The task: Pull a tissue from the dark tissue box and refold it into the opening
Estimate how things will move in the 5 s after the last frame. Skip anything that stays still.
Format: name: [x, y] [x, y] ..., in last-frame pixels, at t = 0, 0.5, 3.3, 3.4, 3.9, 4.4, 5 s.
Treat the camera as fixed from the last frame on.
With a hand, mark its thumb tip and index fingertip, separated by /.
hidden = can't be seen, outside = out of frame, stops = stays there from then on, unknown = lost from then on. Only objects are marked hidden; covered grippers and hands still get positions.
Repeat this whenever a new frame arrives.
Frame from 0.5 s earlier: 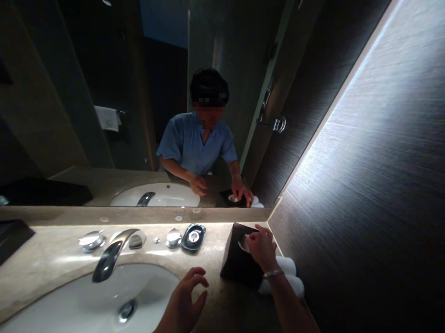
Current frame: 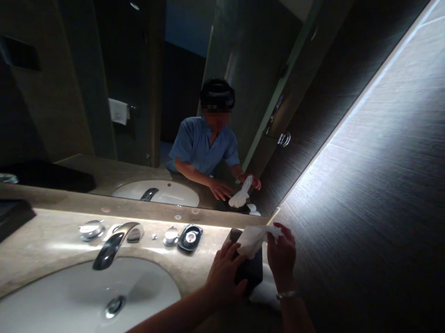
white paper tissue: [254, 239] [309, 314] hidden hidden outside [229, 309] [263, 252]
left hand: [242, 284]/[247, 257] [244, 250]/[246, 248] unknown
right hand: [266, 232]/[265, 233] outside/[334, 315] unknown

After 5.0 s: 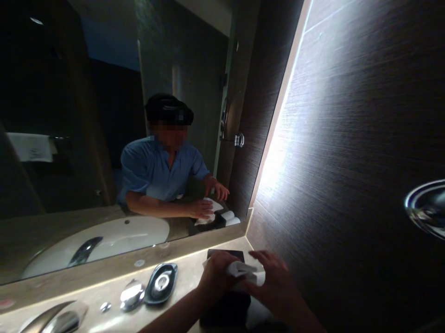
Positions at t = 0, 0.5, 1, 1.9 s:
white paper tissue: [243, 272] [236, 275] [231, 269] [228, 270]
left hand: [243, 274]/[239, 267] [238, 260]/[240, 262] [225, 267]/[227, 271] [223, 262]/[223, 267]
right hand: [243, 282]/[243, 256] [242, 280]/[238, 262] [242, 260]/[238, 265] [234, 273]/[230, 256]

